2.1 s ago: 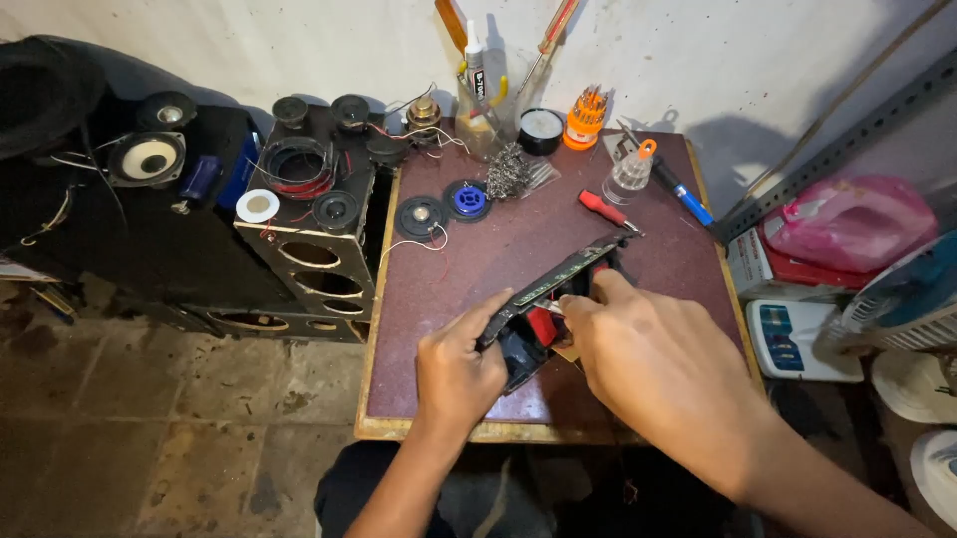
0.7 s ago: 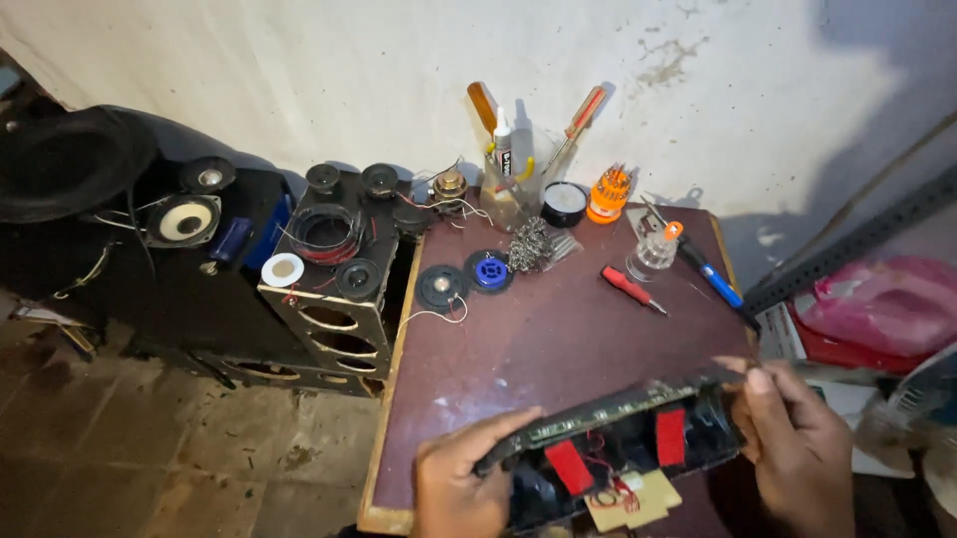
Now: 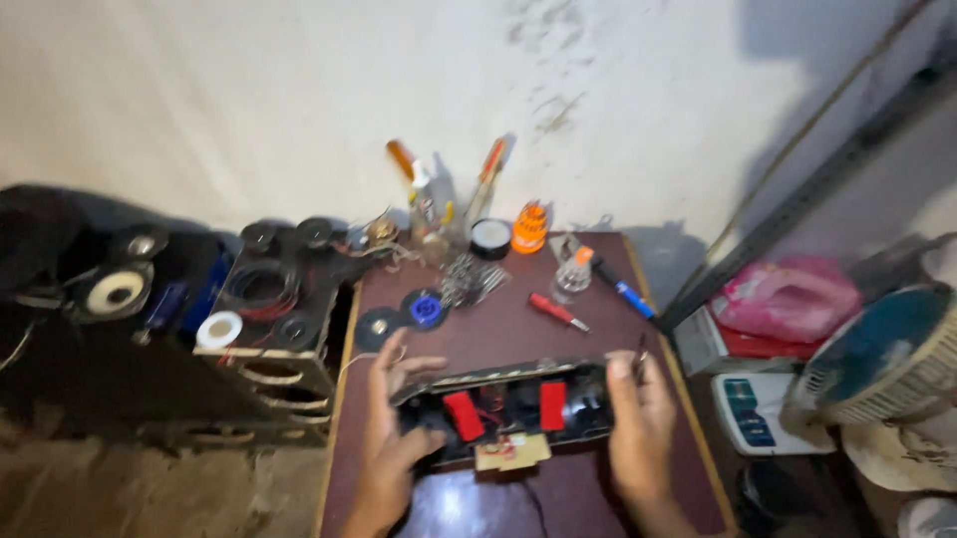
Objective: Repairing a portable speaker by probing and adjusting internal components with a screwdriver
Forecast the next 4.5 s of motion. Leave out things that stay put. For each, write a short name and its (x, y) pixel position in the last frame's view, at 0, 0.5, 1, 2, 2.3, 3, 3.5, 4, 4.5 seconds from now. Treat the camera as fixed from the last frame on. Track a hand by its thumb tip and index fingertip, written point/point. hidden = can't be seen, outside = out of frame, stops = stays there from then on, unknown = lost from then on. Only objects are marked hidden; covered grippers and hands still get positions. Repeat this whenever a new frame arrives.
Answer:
open black portable speaker housing: (505, 411) (486, 395) (483, 391) (491, 400) (490, 401) (490, 405) (492, 408) (494, 406) (497, 393)
slim metal utility knife: (640, 359) (608, 358) (607, 364) (632, 357) (631, 359) (632, 361) (637, 364) (636, 361) (630, 348)
left hand: (442, 433)/(403, 333) (425, 373)/(401, 321) (422, 386)/(401, 325) (424, 450)/(399, 369) (424, 443)/(395, 370) (426, 449)/(392, 372) (426, 461)/(393, 385) (428, 458)/(396, 377) (425, 438)/(402, 357)
right hand: (620, 366)/(609, 362) (559, 361)/(583, 361) (561, 372)/(580, 360) (583, 407)/(598, 359) (579, 410)/(595, 358) (579, 416)/(597, 360) (583, 427)/(601, 367) (582, 422)/(601, 362) (580, 390)/(595, 351)

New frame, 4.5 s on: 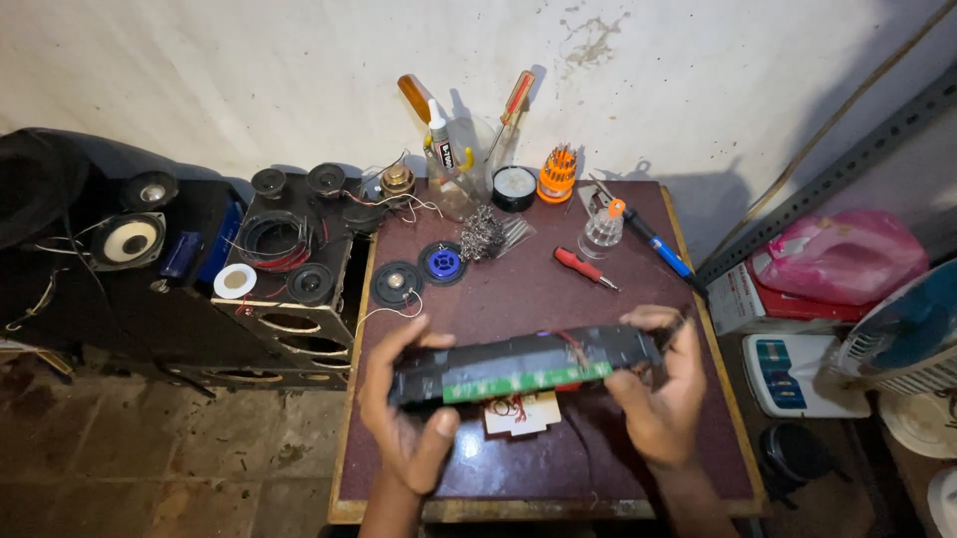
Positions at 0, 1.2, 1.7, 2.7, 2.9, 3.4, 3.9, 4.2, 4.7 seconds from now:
open black portable speaker housing: (523, 368) (518, 366) (516, 366) (512, 365) (511, 367) (505, 366) (509, 365) (505, 367) (470, 317)
slim metal utility knife: (676, 324) (633, 318) (623, 364) (605, 364) (597, 342) (638, 324) (703, 318) (715, 341) (726, 414)
left hand: (444, 415)/(421, 324) (449, 351)/(461, 337) (430, 342)/(458, 339) (468, 340)/(453, 340) (475, 343)/(452, 342) (461, 342)/(442, 338) (446, 338)/(445, 332) (433, 335)/(430, 310) (399, 338)/(443, 291)
right hand: (616, 368)/(633, 325) (613, 312)/(604, 319) (628, 312)/(596, 306) (615, 317)/(598, 319) (609, 323)/(592, 323) (619, 329)/(624, 319) (628, 326)/(615, 315) (601, 333)/(596, 323) (593, 354)/(589, 356)

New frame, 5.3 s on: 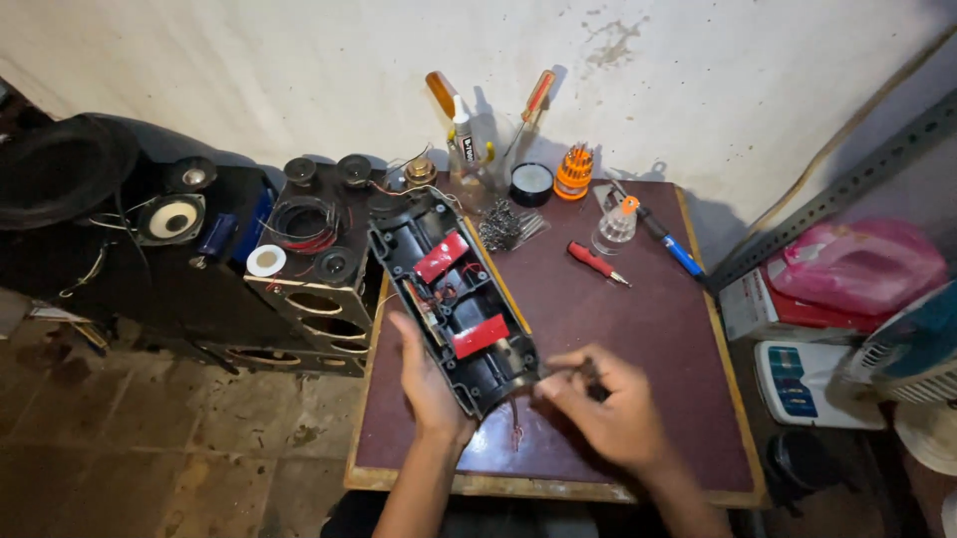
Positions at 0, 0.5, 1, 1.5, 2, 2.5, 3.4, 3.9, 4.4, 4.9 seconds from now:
open black portable speaker housing: (456, 299) (459, 305) (449, 303) (464, 300) (482, 278) (477, 258) (496, 261) stops
slim metal utility knife: (592, 377) (580, 321) (599, 354) stops
small red screwdriver: (595, 263) (595, 263) (592, 260) (624, 378) (597, 361) (577, 373) stops
left hand: (395, 316)/(456, 279) (397, 324)/(443, 284) (394, 312)/(438, 276) (409, 301)/(442, 281) (422, 286)/(437, 272) (430, 281)/(431, 264) (465, 275)/(470, 244) (475, 283)/(489, 265) stops
right hand: (548, 384)/(548, 368) (576, 338)/(574, 309) (603, 275)/(603, 262) (599, 382)/(604, 360) (572, 354)/(569, 336) (563, 359)/(555, 347) (558, 360)/(555, 349) (560, 368)/(557, 359) (563, 359)/(558, 348) (560, 360)/(556, 349)

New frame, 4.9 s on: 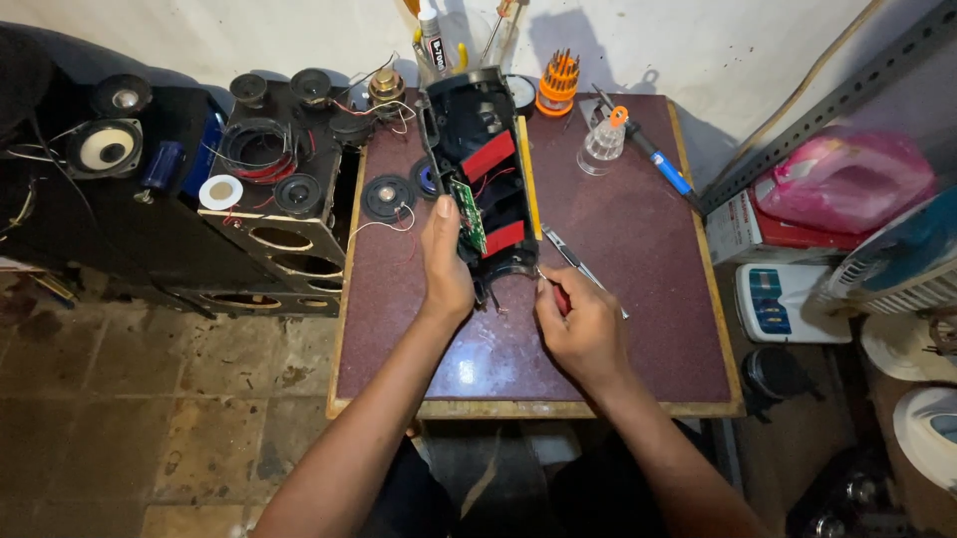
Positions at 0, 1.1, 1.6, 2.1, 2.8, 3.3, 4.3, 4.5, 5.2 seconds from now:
open black portable speaker housing: (481, 182) (503, 184) (480, 188) (485, 189) (487, 189) (484, 186) (490, 187) (491, 186) (499, 187)
left hand: (450, 207)/(469, 188) (462, 210)/(480, 218) (439, 206)/(459, 196) (446, 213)/(467, 207) (457, 209)/(472, 184) (455, 216)/(477, 218) (458, 215)/(481, 222) stops
right hand: (543, 284)/(540, 273) (539, 299)/(540, 297) (550, 297)/(541, 293) (548, 287)/(541, 279) (546, 288)/(540, 278) (542, 292)/(538, 287) (547, 292)/(541, 283) (546, 292)/(542, 281) (542, 299)/(539, 295)

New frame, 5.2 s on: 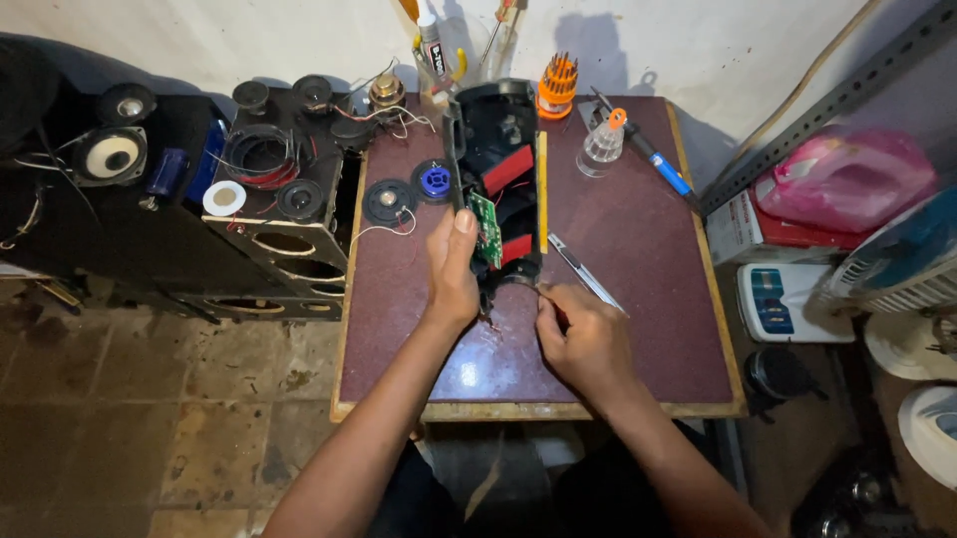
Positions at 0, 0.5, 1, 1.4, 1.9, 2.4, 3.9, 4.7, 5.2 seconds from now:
open black portable speaker housing: (498, 191) (490, 191) (495, 189) (476, 195) (486, 193) (494, 191) (466, 194) stops
small red screwdriver: (555, 308) (560, 306) (551, 310) (559, 319) (563, 311) (556, 309) (585, 305) stops
left hand: (464, 219)/(485, 231) (458, 218)/(477, 232) (464, 216)/(486, 225) (446, 189)/(452, 163) (463, 198)/(480, 173) (460, 215)/(481, 221) (407, 175)/(452, 158) stops

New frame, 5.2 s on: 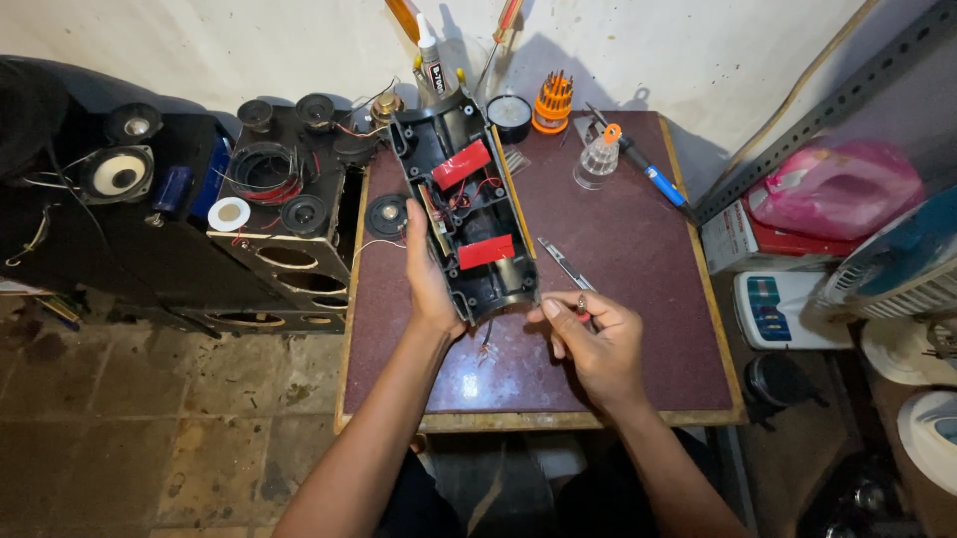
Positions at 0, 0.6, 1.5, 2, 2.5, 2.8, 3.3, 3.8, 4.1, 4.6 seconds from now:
open black portable speaker housing: (467, 206) (478, 210) (491, 203) (486, 202) (480, 200) (480, 200) (480, 201) (480, 202) (480, 203) (489, 202)
small red screwdriver: (583, 314) (583, 312) (593, 303) (591, 308) (581, 318) (507, 330) (511, 330) (510, 333) (504, 346) (521, 337)
left hand: (408, 195)/(458, 178) (419, 187)/(456, 178) (448, 191)/(489, 186) (442, 193)/(474, 183) (429, 212)/(444, 200) (454, 201)/(454, 181) (448, 219)/(452, 194) (451, 217)/(454, 188) (448, 223)/(454, 196) (464, 212)/(466, 180)
right hand: (546, 298)/(538, 296) (551, 298)/(540, 294) (562, 293)/(554, 286) (559, 295)/(551, 289) (551, 306)/(556, 291) (504, 332)/(494, 315) (505, 334)/(498, 320) (505, 334)/(492, 321) (506, 346)/(493, 339) (497, 323)/(491, 307)

